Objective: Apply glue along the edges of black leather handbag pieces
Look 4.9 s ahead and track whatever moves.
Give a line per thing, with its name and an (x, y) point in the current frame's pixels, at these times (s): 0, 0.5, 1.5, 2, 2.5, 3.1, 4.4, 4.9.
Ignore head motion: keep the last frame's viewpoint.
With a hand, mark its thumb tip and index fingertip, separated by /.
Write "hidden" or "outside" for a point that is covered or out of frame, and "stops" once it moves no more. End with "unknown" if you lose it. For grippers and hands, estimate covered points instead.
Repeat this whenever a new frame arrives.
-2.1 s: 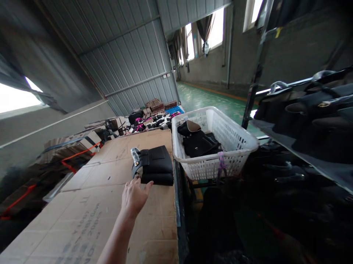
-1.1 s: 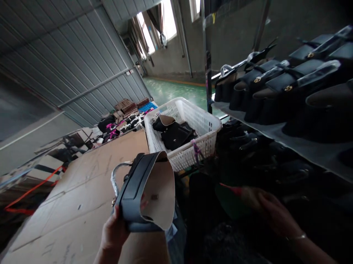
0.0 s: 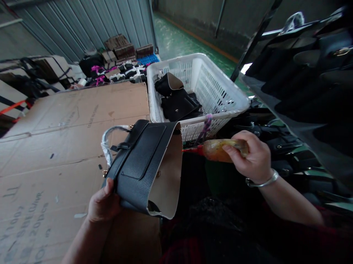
glue bottle with red nozzle: (220, 150) (215, 154) (211, 158) (210, 180) (216, 171) (210, 193) (216, 182) (203, 195)
left hand: (113, 178)/(126, 164) (113, 176)/(126, 163) (112, 175)/(128, 159) (116, 171)/(131, 158) (116, 175)/(130, 158) (119, 174)/(128, 156) unknown
right hand: (224, 145)/(232, 146) (221, 149)/(227, 150) (216, 153)/(219, 152) (214, 173)/(218, 172) (223, 167)/(226, 165) (214, 184)/(217, 183) (216, 181)/(211, 176) (204, 190)/(192, 195)

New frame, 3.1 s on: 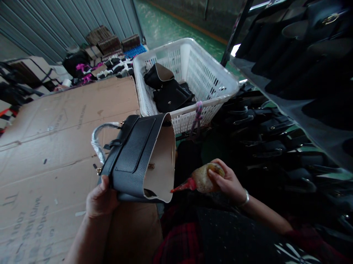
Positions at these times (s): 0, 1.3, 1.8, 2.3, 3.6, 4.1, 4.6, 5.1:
black leather handbag: (140, 158) hidden (140, 161) (139, 158) hidden (97, 152) (98, 156) (102, 153)
glue bottle with red nozzle: (204, 179) (209, 168) (195, 181) (188, 163) (206, 149) (185, 135) (174, 131) (178, 143)
right hand: (207, 170)/(210, 169) (208, 167)/(205, 163) (195, 177)/(185, 182) (187, 162)/(182, 162) (212, 142)/(212, 142) (189, 130)/(193, 130) (176, 126)/(181, 126) (178, 138)/(182, 137)

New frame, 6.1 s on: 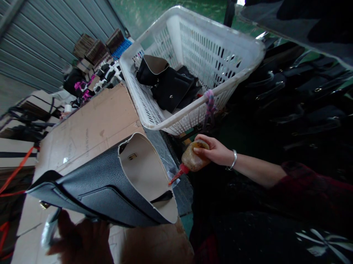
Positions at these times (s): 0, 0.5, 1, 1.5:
glue bottle with red nozzle: (194, 157) (197, 154) (200, 167) (207, 172)
left hand: outside/(61, 226) outside/(63, 213) outside/(62, 215) (23, 263)/(63, 215)
right hand: (192, 153)/(196, 148) (196, 148)/(200, 144) (198, 160)/(202, 155) (207, 166)/(211, 161)

